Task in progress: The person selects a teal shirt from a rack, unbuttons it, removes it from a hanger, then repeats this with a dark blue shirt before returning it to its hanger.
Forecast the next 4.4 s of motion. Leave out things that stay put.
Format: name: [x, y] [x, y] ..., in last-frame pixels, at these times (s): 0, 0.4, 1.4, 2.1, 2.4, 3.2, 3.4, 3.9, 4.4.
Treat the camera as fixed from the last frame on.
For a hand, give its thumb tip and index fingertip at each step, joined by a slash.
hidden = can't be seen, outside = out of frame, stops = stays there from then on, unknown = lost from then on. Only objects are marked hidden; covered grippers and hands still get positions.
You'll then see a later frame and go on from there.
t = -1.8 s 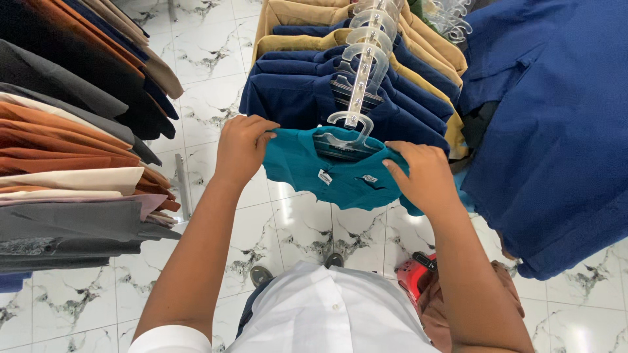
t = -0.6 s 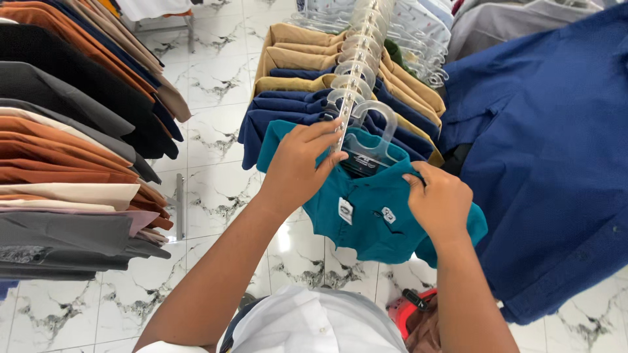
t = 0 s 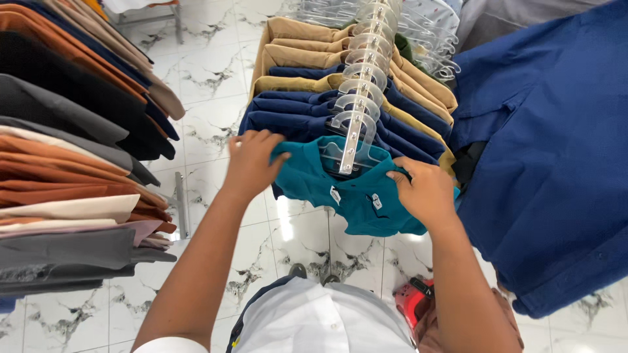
teal shirt on hanger: [348, 194] [338, 197] [334, 177] [340, 188] [338, 187] [336, 181] [313, 177] [327, 175] [327, 175]
left hand: [289, 153]/[283, 140] [224, 182]/[224, 174] [234, 146]/[231, 140] [208, 194]/[209, 194] [202, 194]/[199, 196] [181, 168]/[178, 175] [176, 173]/[169, 175] [241, 183]/[249, 181] [271, 198]/[277, 199]
right hand: [390, 171]/[391, 163] [424, 204]/[433, 200] [307, 208]/[304, 204] [286, 191]/[277, 189] [287, 182]/[275, 178] [294, 214]/[294, 208] [267, 206]/[259, 209] [393, 196]/[388, 195] [394, 212]/[392, 208]

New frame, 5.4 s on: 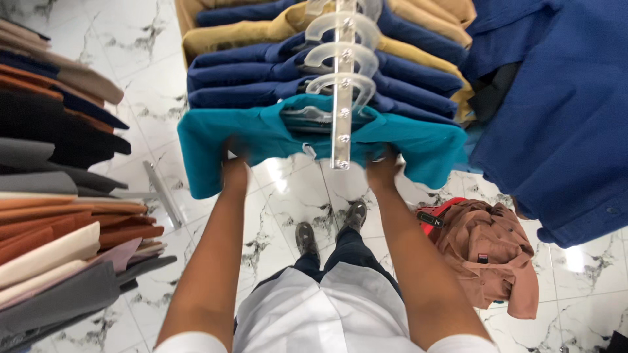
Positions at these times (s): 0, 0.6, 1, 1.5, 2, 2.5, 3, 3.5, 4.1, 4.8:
teal shirt on hanger: [319, 137] [328, 150] [329, 151] [323, 144] [328, 153] [317, 149] [313, 154] [350, 145] stops
left hand: [255, 140]/[251, 130] [222, 133]/[210, 95] [193, 135]/[187, 134] [150, 115]/[147, 107] [277, 69]/[255, 27] [286, 56]/[269, 8] [276, 55]/[262, 8] outside outside outside
right hand: [373, 160]/[381, 161] [442, 141]/[460, 118] [468, 151]/[473, 155] [475, 175]/[474, 184] [421, 102]/[429, 57] [383, 137]/[403, 93] [376, 148]/[398, 100] [454, 96]/[444, 82] outside outside

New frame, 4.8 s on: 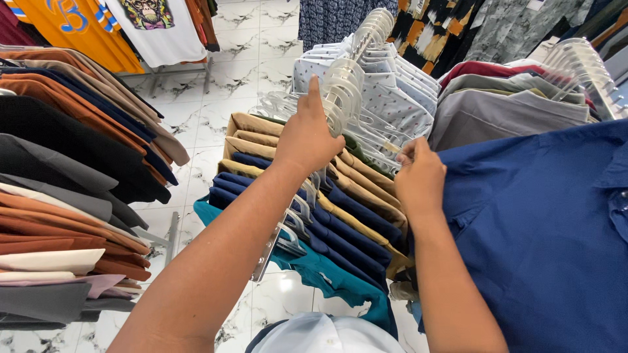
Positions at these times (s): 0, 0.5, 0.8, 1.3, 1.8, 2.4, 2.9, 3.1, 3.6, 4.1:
dark blue shirt with striped collar: [549, 240] [549, 240] [549, 240] [549, 240] [549, 240] [549, 240] [549, 240] [549, 240] [548, 286] [536, 305]
clear plastic hanger: [371, 139] [409, 159] [461, 216] outside [250, 329] [268, 300] [267, 279] stops
left hand: [337, 137]/[312, 80] [338, 137]/[321, 87] [343, 126]/[318, 91] [248, 311]/[257, 273] [182, 299]/[182, 295] [192, 275]/[197, 257] outside outside outside/[577, 201] outside
right hand: [400, 155]/[406, 155] [476, 195]/[481, 201] [544, 305]/[543, 292] outside outside outside/[339, 344] outside outside outside outside

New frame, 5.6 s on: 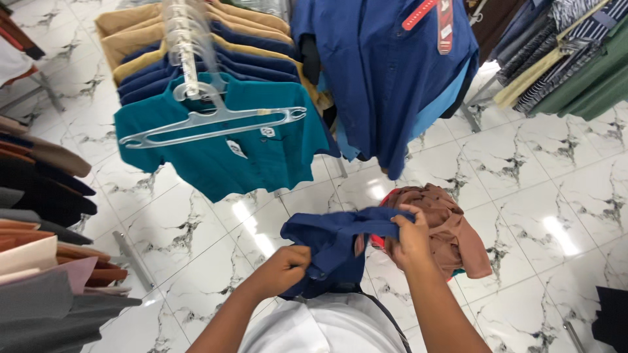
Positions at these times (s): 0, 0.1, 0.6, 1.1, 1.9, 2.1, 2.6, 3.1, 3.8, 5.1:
dark blue shirt with striped collar: [334, 245] [334, 256] [283, 262] [255, 283] [239, 264] [245, 252] [254, 205] [223, 195] [204, 222] [190, 284]
clear plastic hanger: [216, 122] [216, 122] [216, 122] [216, 122] [216, 122] [216, 122] [216, 122] [209, 129] [242, 165] [240, 251]
left hand: [299, 271]/[289, 270] [281, 280]/[271, 282] [272, 280]/[271, 260] [237, 265]/[238, 272] [184, 267]/[185, 252] [194, 258]/[189, 255] [199, 215]/[197, 214] [193, 192]/[186, 185] [142, 201]/[134, 194] [199, 263]/[177, 252]
right hand: [393, 214]/[401, 205] [380, 221]/[386, 211] [285, 260]/[284, 244] [253, 266]/[259, 243] [284, 239]/[247, 210] [287, 216]/[254, 207] [284, 167]/[256, 159] [262, 123]/[259, 119] [307, 154]/[298, 152] [272, 256]/[261, 256]

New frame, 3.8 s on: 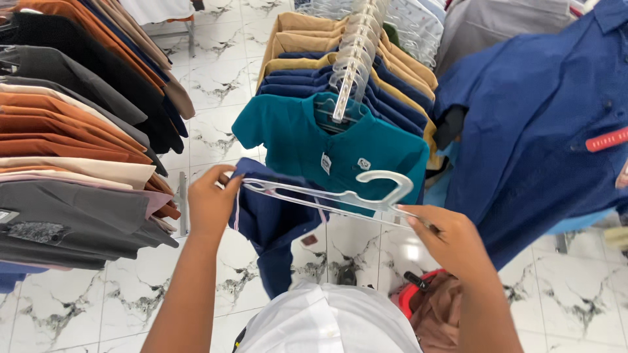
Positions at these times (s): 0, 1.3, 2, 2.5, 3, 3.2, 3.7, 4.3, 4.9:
dark blue shirt with striped collar: [275, 221] [233, 291] [224, 284] [232, 281] [251, 279] [261, 272] [256, 286] [274, 279] [195, 214]
clear plastic hanger: [343, 199] [298, 274] [297, 264] [272, 263] [260, 239] [280, 232] [278, 256] [280, 252] [215, 287]
left hand: [239, 181]/[237, 172] [269, 271]/[256, 251] [237, 248]/[224, 243] [205, 258]/[193, 257] [208, 252]/[197, 247] [237, 249]/[228, 244] [226, 252]/[217, 253] [214, 264]/[211, 254] [115, 259]/[121, 231]
right hand: [410, 220]/[400, 212] [326, 294]/[316, 287] [366, 287]/[384, 298] [336, 245]/[335, 235] [355, 257]/[352, 251] [315, 275]/[316, 265] [344, 273]/[346, 252] [340, 268]/[340, 255] [274, 204]/[254, 190]

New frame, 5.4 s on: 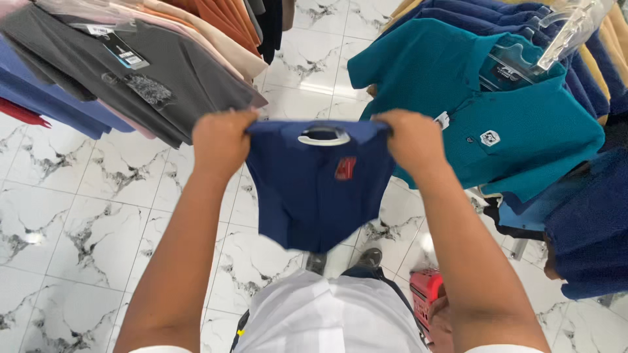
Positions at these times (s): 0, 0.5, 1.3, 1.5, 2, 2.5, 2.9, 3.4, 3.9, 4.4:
dark blue shirt with striped collar: [316, 181] [328, 252] [471, 153] [473, 153] [455, 153] [453, 169] [468, 156] [468, 156] [473, 144] [463, 136]
clear plastic hanger: [324, 135] [337, 244] [514, 119] [502, 120] [488, 116] [491, 109] [491, 109] [491, 109] [488, 106] [480, 114]
left hand: [248, 138]/[257, 124] [294, 240]/[291, 239] [428, 92]/[432, 83] [424, 93]/[429, 84] [356, 100]/[354, 97] [324, 106]/[323, 105] [351, 145]/[353, 141] [344, 175]/[352, 174] [421, 61]/[437, 34] [390, 64]/[403, 59]
right hand: [391, 137]/[373, 126] [378, 246]/[370, 244] [556, 160]/[557, 154] [543, 160]/[545, 156] [545, 198]/[551, 196] [540, 236]/[538, 235] [545, 273]/[554, 270] [465, 256]/[458, 247] [551, 190]/[568, 175] [570, 175]/[573, 169]

